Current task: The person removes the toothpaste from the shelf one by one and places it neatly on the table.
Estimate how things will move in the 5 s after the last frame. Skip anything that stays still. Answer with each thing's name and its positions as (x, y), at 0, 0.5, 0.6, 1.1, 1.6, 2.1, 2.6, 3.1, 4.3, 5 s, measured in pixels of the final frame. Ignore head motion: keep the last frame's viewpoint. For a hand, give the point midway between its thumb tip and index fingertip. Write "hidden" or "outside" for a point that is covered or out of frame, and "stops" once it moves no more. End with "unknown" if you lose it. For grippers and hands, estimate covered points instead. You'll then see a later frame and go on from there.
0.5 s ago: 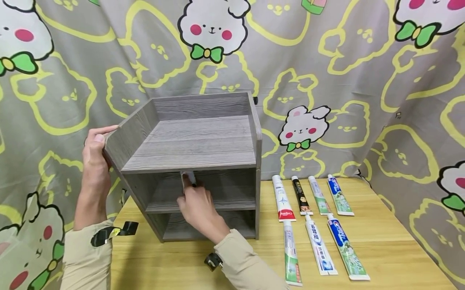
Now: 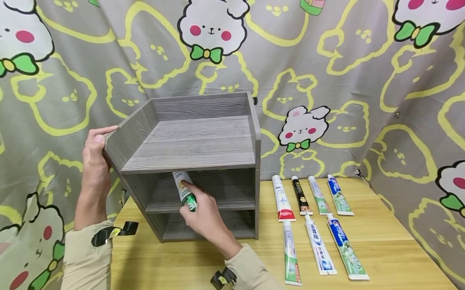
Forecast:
white and green toothpaste tube with gold emblem: (185, 190) (186, 203) (187, 204) (193, 216) (195, 224) (204, 236) (225, 246) (252, 250) (308, 247) (334, 239)
right hand: (182, 195) (188, 199) (188, 203) (191, 217) (194, 227) (203, 237) (223, 246) (252, 249) (308, 249) (334, 238)

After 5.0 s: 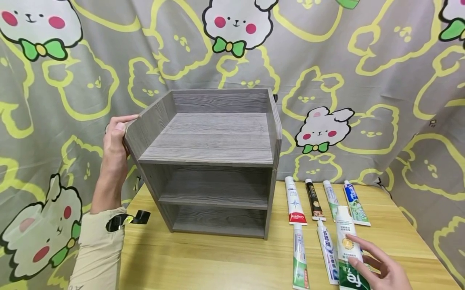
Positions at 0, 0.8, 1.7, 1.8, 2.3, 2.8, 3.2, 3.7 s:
white and green toothpaste tube with gold emblem: (349, 248) (376, 248) (377, 256) stops
left hand: (128, 121) (127, 121) (127, 120) (127, 121) (127, 121) (127, 121) (128, 120) (124, 131)
right hand: (349, 247) (381, 246) (384, 258) (383, 258) (381, 266) (380, 262) (382, 251) (379, 235)

